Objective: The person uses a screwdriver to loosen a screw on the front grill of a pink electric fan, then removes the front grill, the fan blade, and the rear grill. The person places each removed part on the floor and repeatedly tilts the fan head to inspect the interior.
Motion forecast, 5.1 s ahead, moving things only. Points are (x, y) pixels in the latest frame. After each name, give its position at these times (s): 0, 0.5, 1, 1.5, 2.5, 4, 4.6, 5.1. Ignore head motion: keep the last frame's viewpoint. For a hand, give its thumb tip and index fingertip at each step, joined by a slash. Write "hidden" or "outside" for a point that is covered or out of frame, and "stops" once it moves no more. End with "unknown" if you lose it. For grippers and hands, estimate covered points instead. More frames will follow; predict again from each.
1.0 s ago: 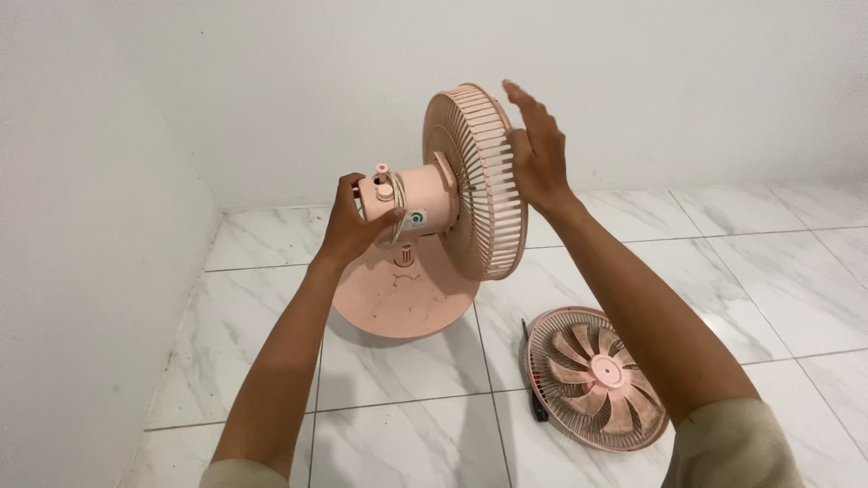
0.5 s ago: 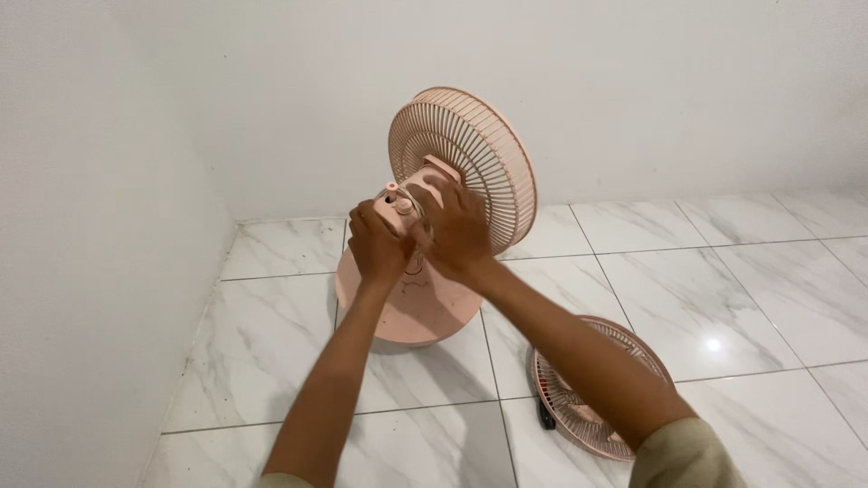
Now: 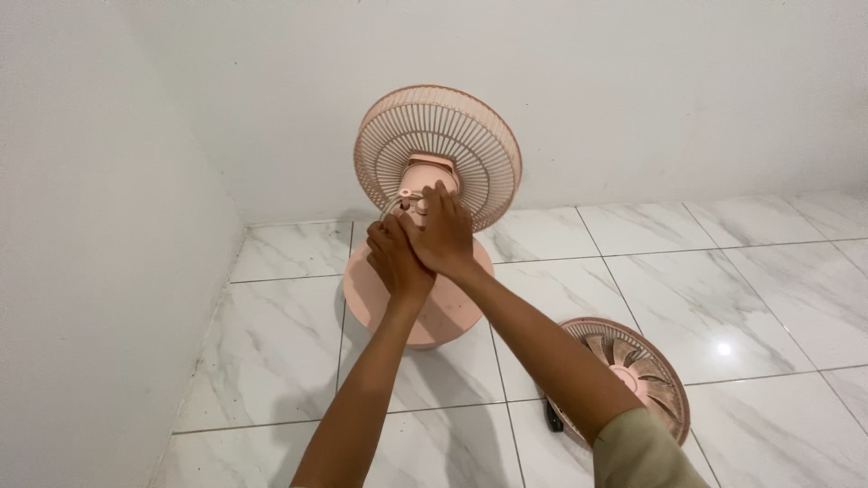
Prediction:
pink electric fan: (429, 190) (409, 195) (401, 201) (396, 219) (408, 268) (436, 279) (444, 240) (455, 216)
left hand: (431, 241)/(396, 216) (444, 252)/(418, 223) (332, 190)/(279, 163) (325, 218)/(306, 206) (337, 230)/(323, 197) (423, 251)/(397, 244) (419, 227)/(406, 202) (422, 228)/(398, 184)
right hand: (399, 215)/(427, 187) (401, 219)/(431, 183) (416, 228)/(432, 190) (424, 242)/(443, 188) (439, 291)/(420, 214) (452, 240)/(476, 210) (510, 186)/(517, 152) (522, 147)/(511, 114)

